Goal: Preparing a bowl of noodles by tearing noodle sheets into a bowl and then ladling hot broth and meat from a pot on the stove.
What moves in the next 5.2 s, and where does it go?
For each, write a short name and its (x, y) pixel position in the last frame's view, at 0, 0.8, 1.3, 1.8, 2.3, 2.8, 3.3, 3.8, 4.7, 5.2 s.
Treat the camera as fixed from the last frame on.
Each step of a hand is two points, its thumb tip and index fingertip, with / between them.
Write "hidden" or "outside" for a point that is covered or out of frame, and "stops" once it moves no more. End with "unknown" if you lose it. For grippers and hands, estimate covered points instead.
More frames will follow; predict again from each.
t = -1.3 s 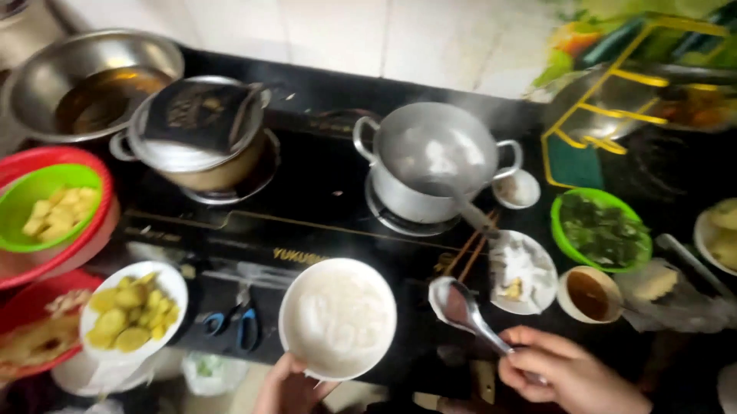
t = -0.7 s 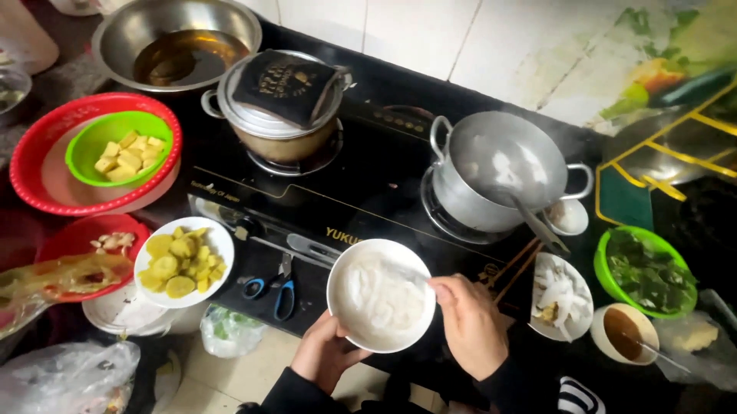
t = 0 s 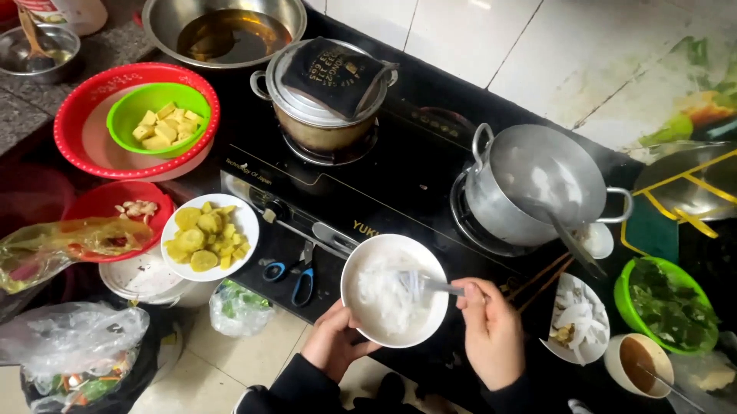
white bowl of noodles: (394, 291) (387, 281) (387, 272) (377, 253) (368, 236) (368, 222) (385, 215) (405, 215) stops
metal spoon: (435, 285) (434, 276) (420, 257) (400, 223) (406, 235) (398, 211) (412, 214) (429, 216) (420, 220) (415, 230)
left hand: (359, 321)/(373, 292) (352, 311)/(364, 290) (352, 302)/(365, 282) (347, 278)/(355, 259) (338, 262)/(348, 245) (343, 246)/(351, 235) (370, 247)/(370, 225) (405, 249)/(404, 241) (383, 228)/(362, 213) (375, 288)/(369, 278)
right hand: (471, 291)/(454, 287) (473, 270)/(456, 272) (451, 261)/(437, 260) (433, 246)/(418, 237) (438, 223)/(420, 227) (424, 218)/(411, 216) (452, 210)/(435, 209) (457, 222)/(444, 221) (415, 256)/(416, 238) outside/(404, 408)

